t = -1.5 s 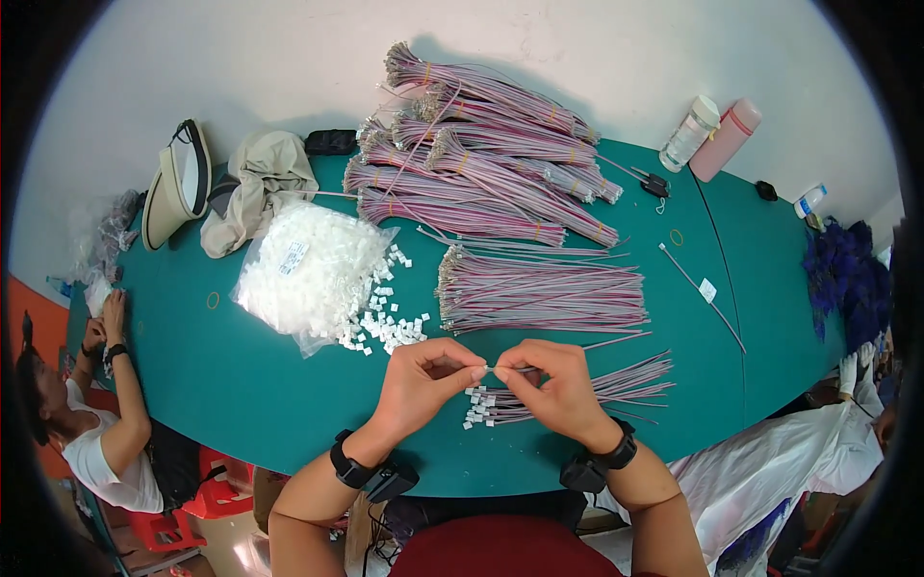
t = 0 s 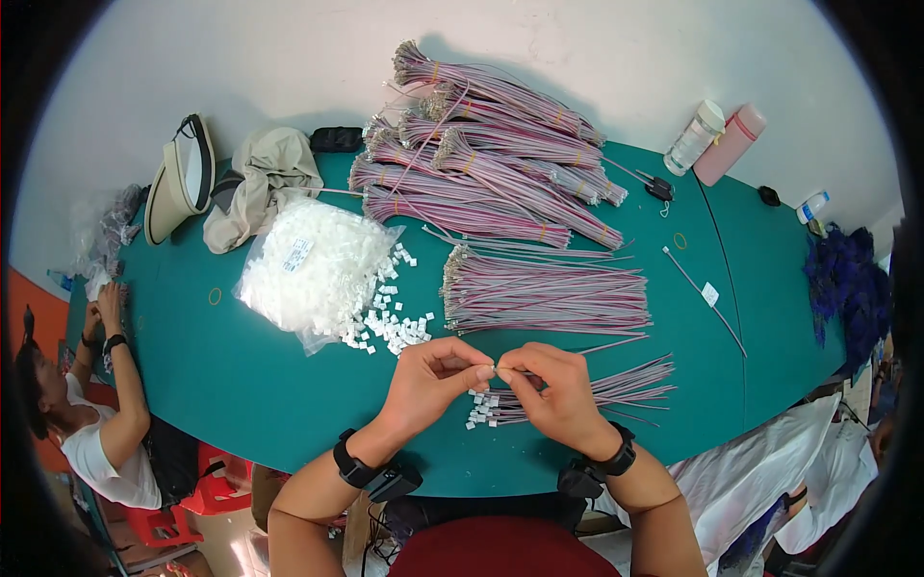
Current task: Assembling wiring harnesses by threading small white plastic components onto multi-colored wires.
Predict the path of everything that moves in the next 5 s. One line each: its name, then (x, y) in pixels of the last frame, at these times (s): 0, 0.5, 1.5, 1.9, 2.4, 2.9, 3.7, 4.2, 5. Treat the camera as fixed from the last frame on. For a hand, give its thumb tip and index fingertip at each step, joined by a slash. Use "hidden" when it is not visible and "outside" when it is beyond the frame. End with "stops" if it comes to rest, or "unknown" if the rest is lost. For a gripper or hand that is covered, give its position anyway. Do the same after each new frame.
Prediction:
pink and grey wire: hidden hidden hidden hidden hidden hidden hidden (540, 333) (578, 362)
left hand: (488, 372)/(489, 364) (486, 371)/(487, 363) (484, 368)/(487, 360) (487, 371)/(488, 363) (482, 364)/(488, 354) (485, 364)/(486, 361) (416, 327)/(417, 314) (430, 326)/(429, 306) (485, 362)/(489, 350)
right hand: (503, 374)/(504, 367) (500, 371)/(499, 367) (502, 370)/(502, 366) (500, 372)/(499, 366) (504, 366)/(503, 360) (519, 370)/(521, 366) (534, 338)/(536, 331) (541, 336)/(541, 330) (512, 368)/(509, 362)

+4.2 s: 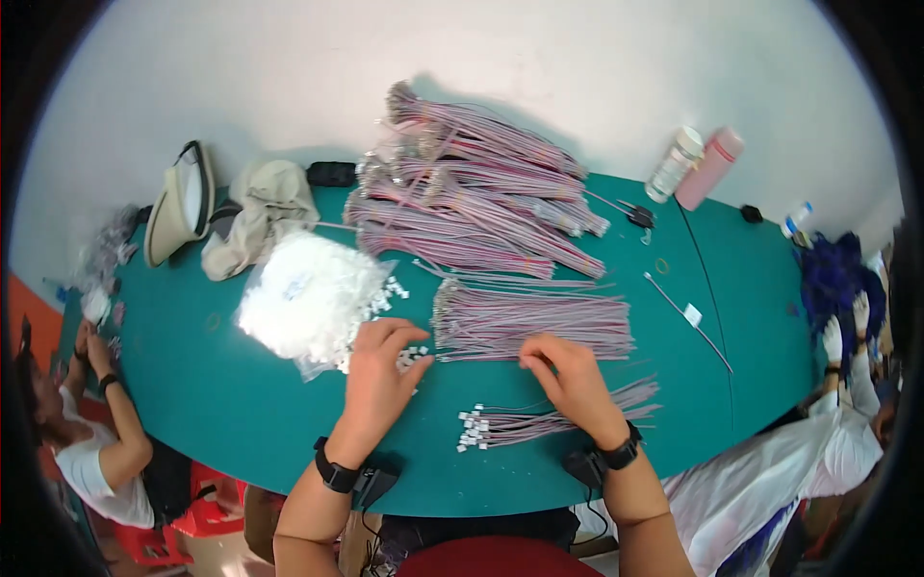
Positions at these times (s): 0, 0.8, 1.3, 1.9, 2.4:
pink and grey wire: (525, 359) (562, 385) stops
left hand: (421, 355)/(420, 336) (474, 388)/(477, 376) (468, 393)/(469, 388) stops
right hand: (526, 362)/(526, 356) (499, 393)/(496, 388) (495, 395)/(490, 388) (497, 391)/(494, 384) (499, 388)/(492, 384)

